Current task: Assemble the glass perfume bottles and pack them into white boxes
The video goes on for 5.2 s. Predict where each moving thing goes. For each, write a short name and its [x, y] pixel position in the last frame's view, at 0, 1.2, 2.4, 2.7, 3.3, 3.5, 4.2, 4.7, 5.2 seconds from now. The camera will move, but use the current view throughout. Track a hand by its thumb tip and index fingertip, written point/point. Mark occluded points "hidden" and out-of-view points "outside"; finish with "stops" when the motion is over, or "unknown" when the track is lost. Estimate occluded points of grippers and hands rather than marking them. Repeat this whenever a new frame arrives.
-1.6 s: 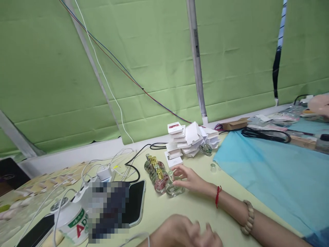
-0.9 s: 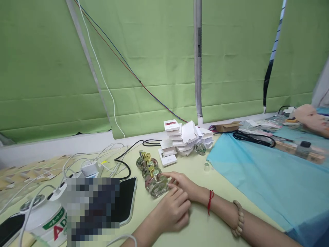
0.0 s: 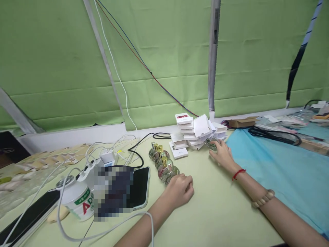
clear glass perfume bottle: [212, 144] [215, 149] [200, 157] [196, 160] [191, 168] stops
open white carton: [201, 126] [201, 126] [191, 153] [187, 151] [185, 153] [184, 153] [184, 154] [208, 125] [208, 134]
left hand: [188, 185]/[190, 189] [177, 172]/[179, 176] [181, 172]/[182, 168] [183, 170]/[180, 162] [178, 169]/[178, 156] [180, 169]/[182, 160] [189, 177]/[186, 173] [187, 176]/[186, 171] [186, 172]/[185, 166]
right hand: [212, 150]/[211, 143] [213, 149]/[217, 154] [197, 154]/[198, 150] [193, 166]/[190, 155] [198, 167]/[188, 159] [197, 155]/[194, 158] [196, 156]/[190, 158] [217, 141]/[212, 134] [207, 149]/[209, 135]

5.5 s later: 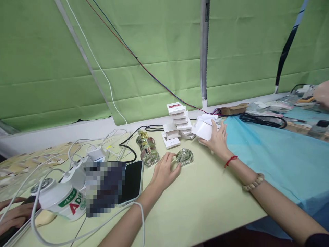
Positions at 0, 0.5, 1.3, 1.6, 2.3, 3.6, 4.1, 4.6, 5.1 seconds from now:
clear glass perfume bottle: [184, 157] [184, 157] [185, 157] [184, 158] [182, 163] [182, 161] [182, 160] [181, 158] [179, 160]
open white carton: [203, 130] [199, 141] [199, 146] [198, 142] [195, 142] [197, 117] stops
stack of flat white box blanks: [210, 122] [208, 124] [204, 128] [205, 127] [205, 128] stops
left hand: [178, 163]/[178, 156] [178, 164]/[177, 157] [179, 164]/[178, 158] [181, 165]/[178, 160] [181, 171]/[179, 167] [178, 168]/[176, 162] [179, 165]/[175, 165] [176, 162]/[175, 154] [178, 166]/[174, 167]
right hand: [198, 137]/[212, 121] [202, 134]/[217, 120] [202, 138]/[213, 125] [203, 134]/[213, 124] [202, 134]/[205, 129] [205, 113]/[210, 105] [207, 128]/[211, 126] unknown

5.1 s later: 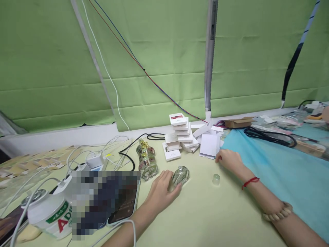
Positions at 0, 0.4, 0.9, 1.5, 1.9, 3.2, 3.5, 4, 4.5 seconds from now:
clear glass perfume bottle: [180, 176] [180, 177] [182, 178] [189, 183] stops
left hand: [179, 183]/[174, 183] [179, 182]/[174, 184] [181, 185]/[175, 186] [185, 192]/[180, 190] [186, 192]/[181, 189] [186, 191]/[182, 188] stops
right hand: [224, 159]/[217, 163] [222, 158]/[222, 160] [217, 160]/[216, 162] [192, 169]/[186, 166] [191, 174]/[185, 170] [191, 174]/[189, 171] [191, 175]/[189, 173] stops

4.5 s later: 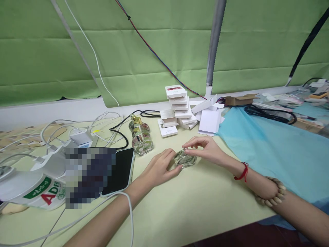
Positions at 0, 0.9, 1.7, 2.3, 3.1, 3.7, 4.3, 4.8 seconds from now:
small silver bottle cap: hidden hidden hidden hidden [196, 146] [187, 143] [184, 150] [185, 151]
right hand: [185, 152]/[183, 148] [186, 152]/[184, 150] [188, 150]/[185, 149] [198, 145]/[207, 150] [190, 151]/[188, 148] [189, 140]/[183, 136] [187, 149]/[177, 145] [184, 153]/[177, 150]

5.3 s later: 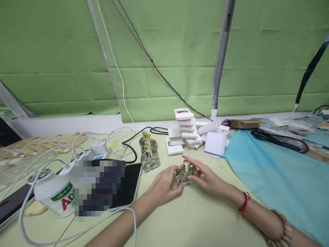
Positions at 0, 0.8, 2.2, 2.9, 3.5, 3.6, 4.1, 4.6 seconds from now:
clear glass perfume bottle: [185, 176] [169, 171] [156, 159] [153, 164] stops
small silver bottle cap: [187, 166] [167, 160] hidden hidden hidden hidden hidden hidden
stack of flat white box blanks: [215, 143] [215, 143] [215, 143] [213, 143] [211, 145] [205, 147] [182, 162] [182, 173]
left hand: [181, 184]/[181, 172] [172, 173]/[168, 162] [162, 161]/[151, 144] [187, 194]/[193, 180] [187, 188]/[188, 172] [189, 186]/[184, 166] [179, 169]/[177, 163] [171, 168]/[173, 164]
right hand: [189, 177]/[183, 158] [188, 185]/[179, 168] [191, 180]/[183, 174] [211, 149]/[223, 138] [210, 147]/[212, 143] [203, 152]/[203, 148] [186, 176]/[180, 174] [193, 160]/[195, 145]

